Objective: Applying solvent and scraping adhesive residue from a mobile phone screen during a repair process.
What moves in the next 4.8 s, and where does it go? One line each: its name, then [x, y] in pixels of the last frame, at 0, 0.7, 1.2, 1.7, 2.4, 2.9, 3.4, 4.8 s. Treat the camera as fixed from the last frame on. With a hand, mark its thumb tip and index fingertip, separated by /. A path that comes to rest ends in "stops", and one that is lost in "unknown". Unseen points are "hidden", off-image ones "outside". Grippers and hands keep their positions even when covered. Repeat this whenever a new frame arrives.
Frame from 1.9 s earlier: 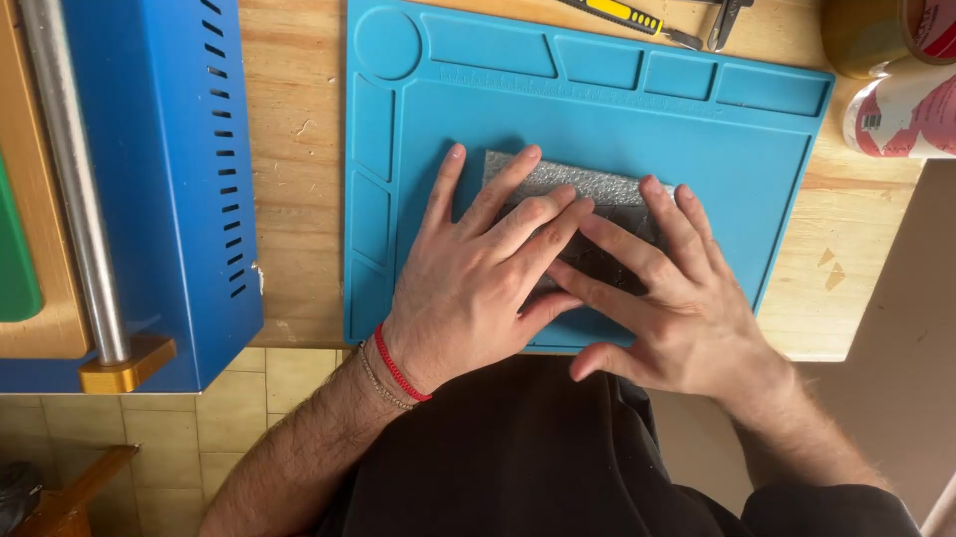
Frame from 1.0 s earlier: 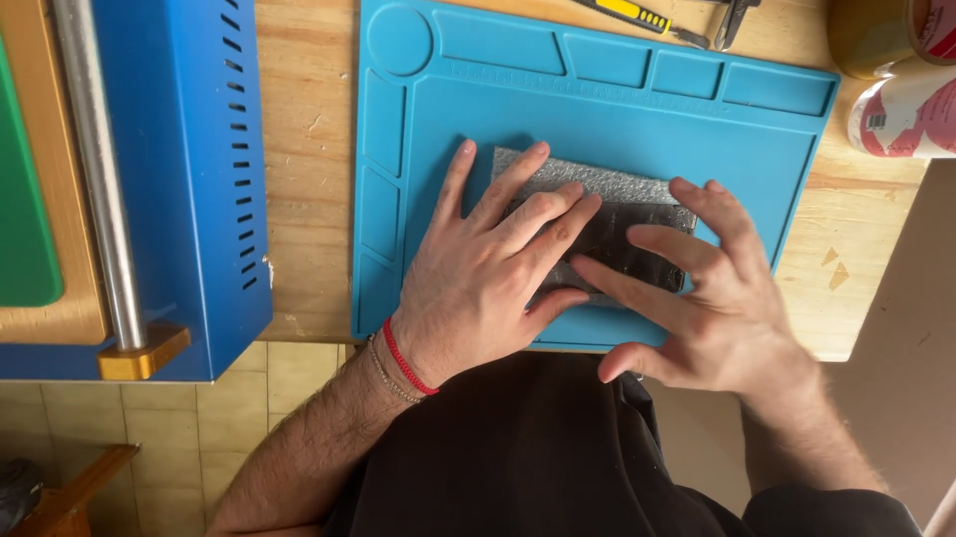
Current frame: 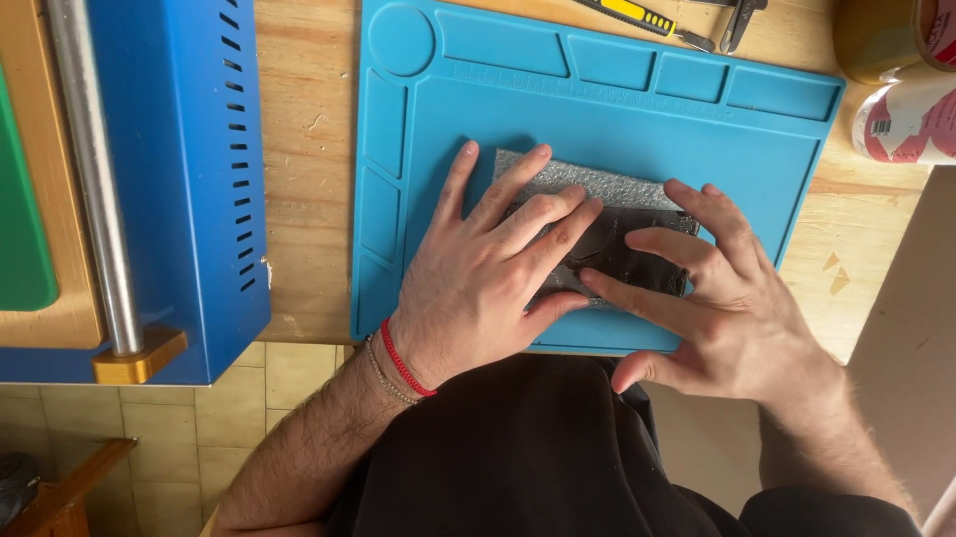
right hand: [618, 381]/[593, 285] [573, 370]/[559, 262] [576, 382]/[559, 265] [589, 394]/[566, 273] [607, 410]/[582, 291] [618, 388]/[577, 294] [589, 425]/[566, 280] [591, 413]/[559, 273]

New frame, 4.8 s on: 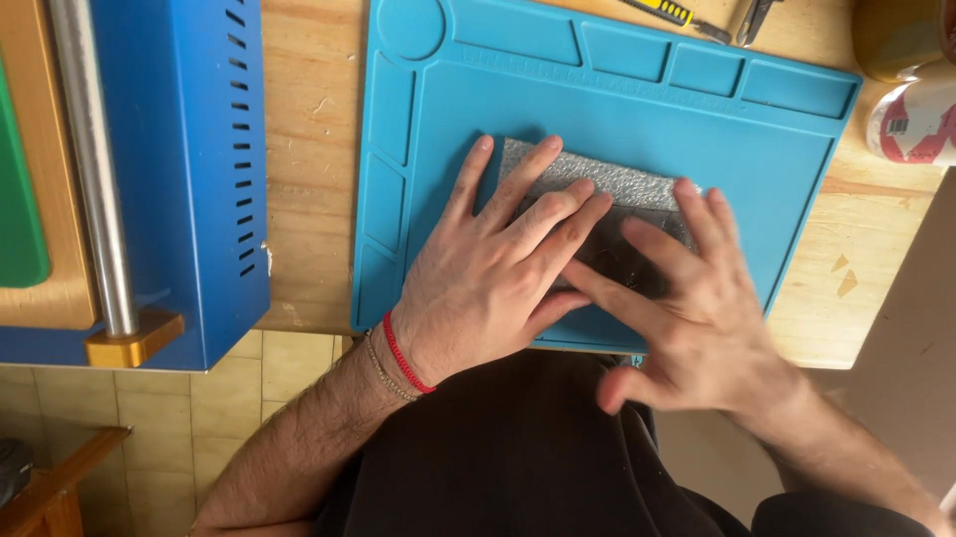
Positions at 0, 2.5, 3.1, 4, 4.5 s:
small solvent bottle with green and orange label: hidden hidden [724, 410] [681, 419] [696, 373]
red bottle cap: hidden hidden [699, 479] [661, 456] [683, 392]
left hand: [595, 296]/[607, 195] [566, 276]/[512, 216] [718, 471]/[758, 458] [744, 516]/[718, 445] [692, 431]/[688, 335]

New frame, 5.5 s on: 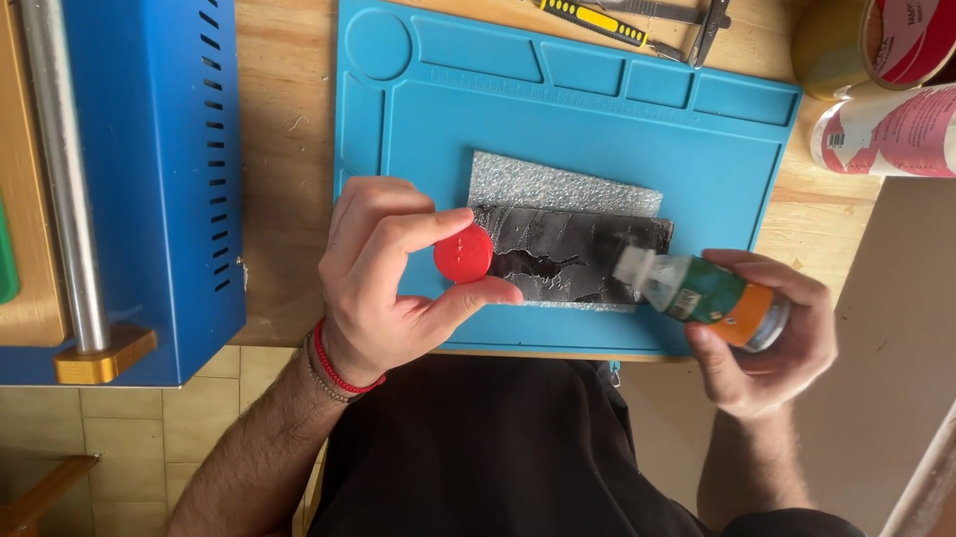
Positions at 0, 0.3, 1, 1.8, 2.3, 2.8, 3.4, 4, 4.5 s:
small solvent bottle with green and orange label: [705, 295] [583, 291] [706, 291] [717, 309] [599, 261] [742, 287] [690, 307] [713, 314] [629, 400]
red bottle cap: [463, 252] [448, 246] [440, 240] [447, 240] [446, 238] [450, 237] [454, 237] [491, 284] [601, 420]
left hand: [522, 296]/[461, 218] [510, 285]/[443, 210] [505, 277]/[434, 206] [507, 277]/[441, 204] [508, 274]/[440, 205] [510, 275]/[445, 203] [510, 275]/[446, 201] [535, 335]/[497, 248] [624, 455]/[624, 386]
right hand: [691, 324]/[744, 275] [571, 331]/[621, 265] [700, 319]/[750, 274] [717, 335]/[769, 295] [604, 293]/[640, 233] [734, 315]/[780, 267] [688, 337]/[721, 286] [707, 363]/[757, 310] [637, 441]/[662, 391]

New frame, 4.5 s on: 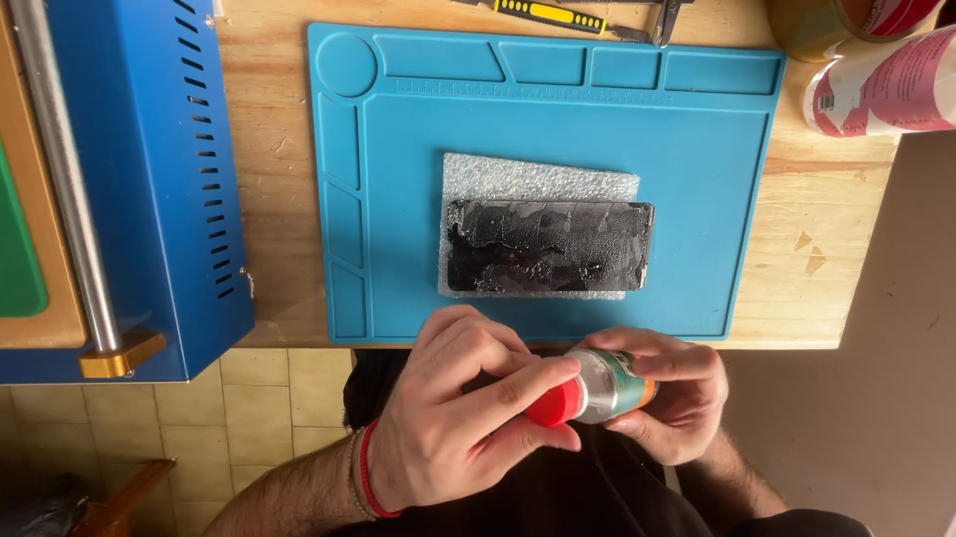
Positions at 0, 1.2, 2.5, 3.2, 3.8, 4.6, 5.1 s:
red bottle cap: [553, 400] [490, 430] hidden hidden hidden hidden hidden
left hand: [579, 433]/[572, 365] [588, 510]/[611, 349] [526, 70]/[504, 6] [503, 294]/[453, 178] [503, 295]/[446, 174] [500, 302]/[440, 175] [502, 303]/[435, 169]
right hand: [619, 426]/[641, 375] [557, 420]/[557, 386] [575, 377]/[569, 264] [558, 325]/[566, 212] [545, 361]/[545, 254] [478, 346]/[470, 216] [490, 325]/[489, 199]

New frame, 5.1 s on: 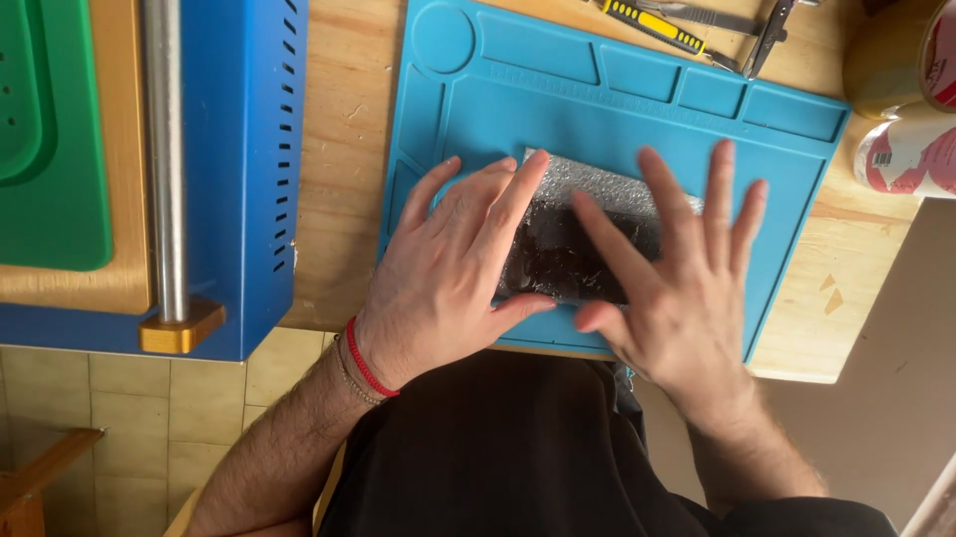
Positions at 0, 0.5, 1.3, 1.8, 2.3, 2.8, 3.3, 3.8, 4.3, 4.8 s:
left hand: [555, 306]/[539, 161] [560, 297]/[545, 201] [556, 306]/[546, 207] [550, 304]/[553, 195] [556, 302]/[554, 195] [560, 300]/[556, 188] [565, 299]/[561, 189] [592, 310]/[542, 153] outside [846, 487]/[860, 421]
right hand: [574, 330]/[573, 199] [594, 330]/[599, 216] [604, 213]/[607, 204] [848, 160]/[834, 195] [689, 194]/[678, 197] [674, 351]/[682, 265] [777, 237]/[797, 268] [756, 218]/[778, 187] [827, 239]/[840, 231] [860, 479]/[691, 313]

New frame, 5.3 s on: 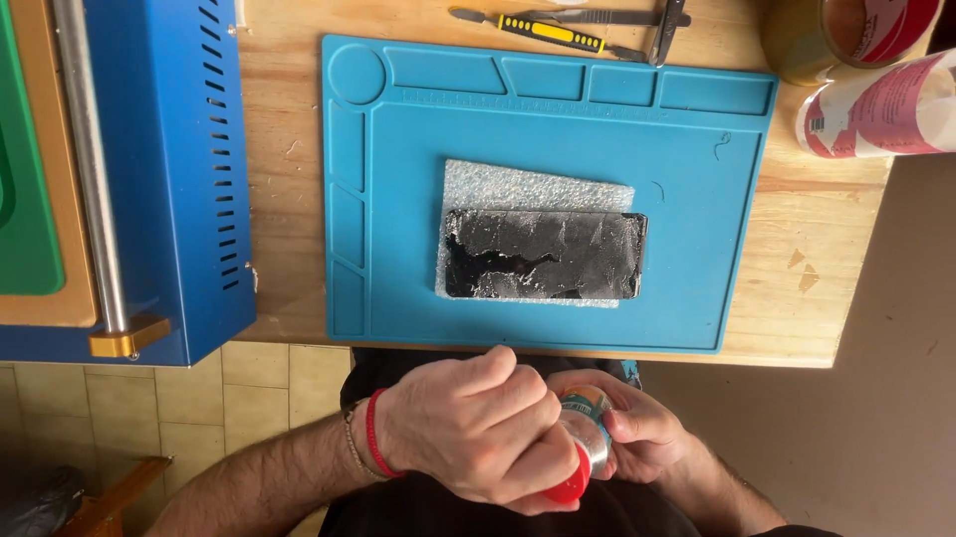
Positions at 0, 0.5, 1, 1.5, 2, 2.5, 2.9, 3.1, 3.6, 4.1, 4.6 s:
small solvent bottle with green and orange label: [584, 427] [578, 424] [626, 347] [611, 360] [624, 341] [715, 288] [711, 266] [704, 273] [674, 260] [574, 243] [676, 264]
red bottle cap: [568, 477] [541, 488] [614, 332] [569, 362] [560, 359] [413, 273] [380, 244] [378, 244] [386, 248] stops
left hand: [569, 499]/[533, 442] [576, 465]/[515, 458] [566, 373]/[616, 296] [623, 446]/[585, 279] [615, 369]/[553, 333] [431, 255]/[412, 272] [389, 228]/[385, 261] [392, 226]/[387, 259] [401, 229]/[391, 260] stops
right hand: [615, 421]/[545, 412] [607, 445]/[543, 415] [655, 378]/[612, 299] [633, 396]/[590, 318] [638, 377]/[623, 306] [734, 328]/[774, 273] [704, 293]/[773, 235] [700, 300]/[768, 247] [668, 290]/[729, 238] [575, 279]/[619, 222] [674, 296]/[735, 246]

